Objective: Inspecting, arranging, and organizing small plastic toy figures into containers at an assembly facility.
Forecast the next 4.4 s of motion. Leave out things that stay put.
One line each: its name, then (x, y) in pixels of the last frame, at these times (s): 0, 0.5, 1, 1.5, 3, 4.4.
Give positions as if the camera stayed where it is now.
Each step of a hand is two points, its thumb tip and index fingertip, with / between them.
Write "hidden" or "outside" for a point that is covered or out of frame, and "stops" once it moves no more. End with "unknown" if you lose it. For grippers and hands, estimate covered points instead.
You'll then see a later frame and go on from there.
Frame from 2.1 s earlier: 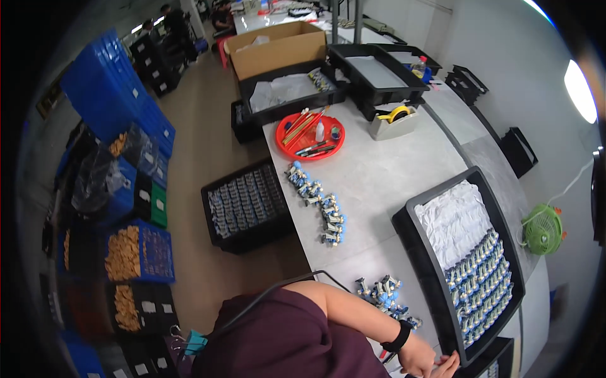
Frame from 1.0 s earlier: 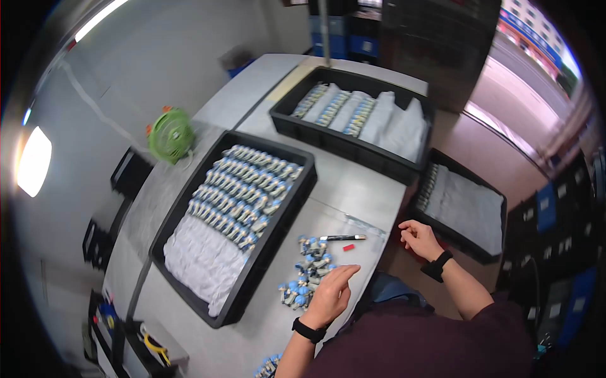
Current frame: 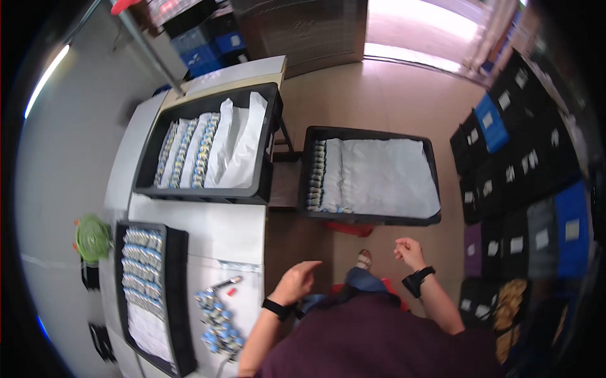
empty black tray lined with white sheet: (285, 182) (285, 182) (285, 182) (285, 182) (285, 182) (284, 156)
left hand: (310, 276)/(319, 263) (381, 227)/(389, 220) (429, 221)/(431, 217) (417, 170)/(403, 163) (383, 135)/(379, 143) (377, 136)/(379, 143)
right hand: (399, 246)/(396, 243) (454, 249)/(453, 246) (494, 285)/(494, 283) (498, 189)/(496, 188) (335, 124)/(334, 127) (290, 171)/(283, 172)

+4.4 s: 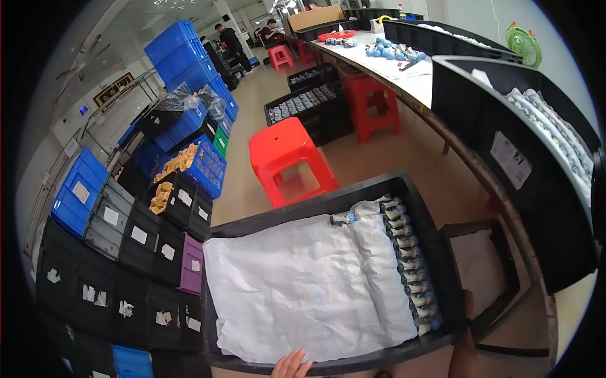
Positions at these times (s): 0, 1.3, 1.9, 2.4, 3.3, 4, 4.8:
empty black tray lined with white sheet: (478, 272) outside hidden outside (59, 281) (126, 134) (195, 74)
left hand: outside/(308, 359) outside outside outside (126, 345)/(127, 347) (139, 213)/(139, 217) (191, 124)/(190, 126)
right hand: (454, 299)/(462, 293) outside outside outside (141, 336)/(155, 331) (173, 168)/(187, 163) (224, 97)/(232, 97)

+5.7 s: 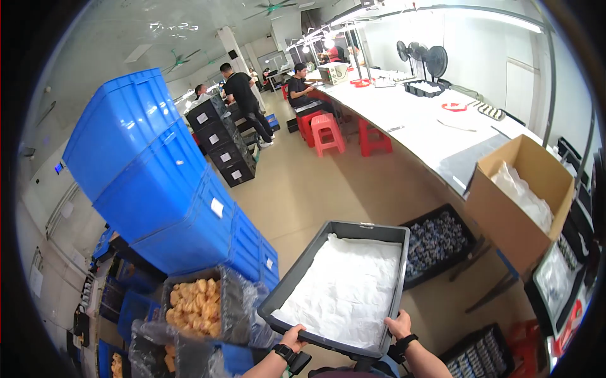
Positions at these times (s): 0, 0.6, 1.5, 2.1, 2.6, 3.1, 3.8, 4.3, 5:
empty black tray lined with white sheet: (341, 288) (376, 236) (377, 228) (374, 230) stops
left hand: (304, 327)/(304, 329) (350, 255)/(350, 259) (333, 239)/(333, 239) (332, 241)/(332, 242) stops
right hand: (387, 320)/(395, 315) (406, 263)/(411, 262) (441, 258)/(444, 254) (424, 245)/(427, 238) (422, 241)/(424, 237) (423, 240)/(425, 235) (424, 234)/(429, 226) (437, 223)/(439, 219) (435, 241)/(438, 239)

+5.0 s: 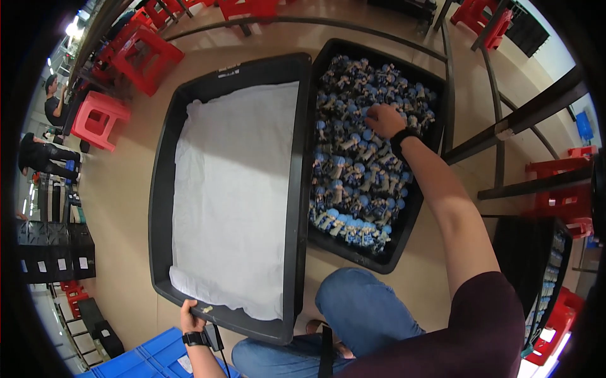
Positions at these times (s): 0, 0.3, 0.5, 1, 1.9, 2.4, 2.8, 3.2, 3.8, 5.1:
empty black tray lined with white sheet: (232, 198) (235, 199) (235, 202) (236, 199) (235, 198) (230, 201) (237, 176) (353, 141) (361, 144) (367, 141)
small toy figure with blue cap: (370, 121) (379, 112) (383, 187) (389, 222) (382, 240) hidden hidden hidden hidden hidden
left hand: (193, 301)/(198, 298) (193, 299)/(196, 301) (193, 302)/(196, 302) (194, 301)/(198, 298) (193, 299)/(197, 296) (192, 299)/(194, 298) (193, 285)/(197, 281) (298, 222)/(305, 225) (309, 209)/(311, 208) (311, 211)/(312, 206)
right hand: (369, 121)/(370, 112) (381, 114)/(381, 112) (386, 176)/(385, 174) (389, 220)/(389, 221) (384, 242)/(388, 240) (279, 224)/(299, 195) (337, 179)/(347, 154) (475, 147)/(473, 135) (465, 153)/(466, 148) (478, 156)/(478, 151)

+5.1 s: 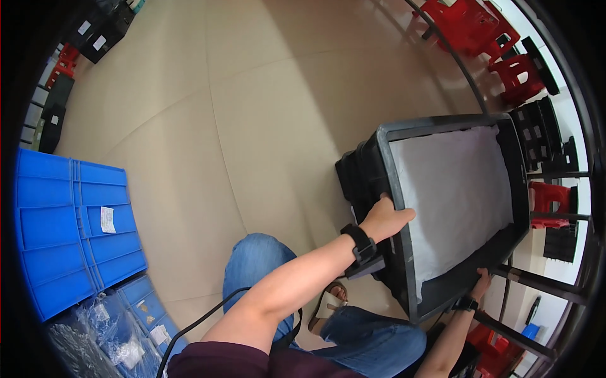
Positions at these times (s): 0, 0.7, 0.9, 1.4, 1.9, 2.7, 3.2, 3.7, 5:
empty black tray lined with white sheet: (453, 203) (439, 198) (447, 198) (456, 202) (448, 211) (471, 202) stops
left hand: (410, 211)/(394, 203) (399, 210)/(390, 210) (413, 207)/(406, 205) (419, 209)/(395, 200) (411, 213)/(401, 210) (366, 228)/(334, 211) (227, 371)/(238, 339) (272, 307)/(252, 258) outside
right hand: (481, 270)/(482, 267) (472, 267)/(472, 266) (481, 261)/(480, 261) (485, 262)/(485, 262) (482, 270)/(481, 271) (457, 268)/(471, 277) outside outside outside

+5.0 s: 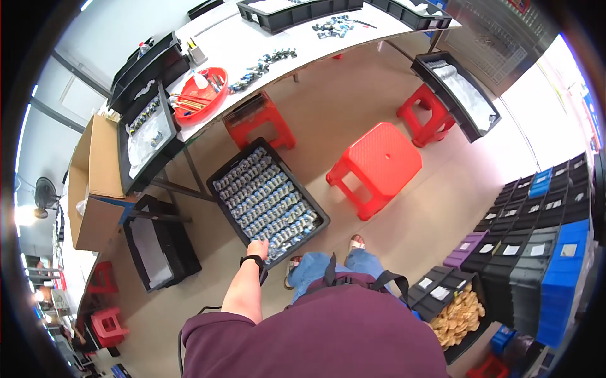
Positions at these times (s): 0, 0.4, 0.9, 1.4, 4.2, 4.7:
left hand: (266, 241)/(265, 252) (287, 239)/(284, 238) (270, 225)/(272, 229) (261, 134)/(262, 134) (320, 53)/(320, 51) (320, 52)/(320, 50)
right hand: (421, 320)/(419, 321) (459, 235)/(457, 236) (411, 197)/(410, 199) (388, 128)/(390, 130) (365, 87)/(363, 87) (362, 94)/(357, 93)

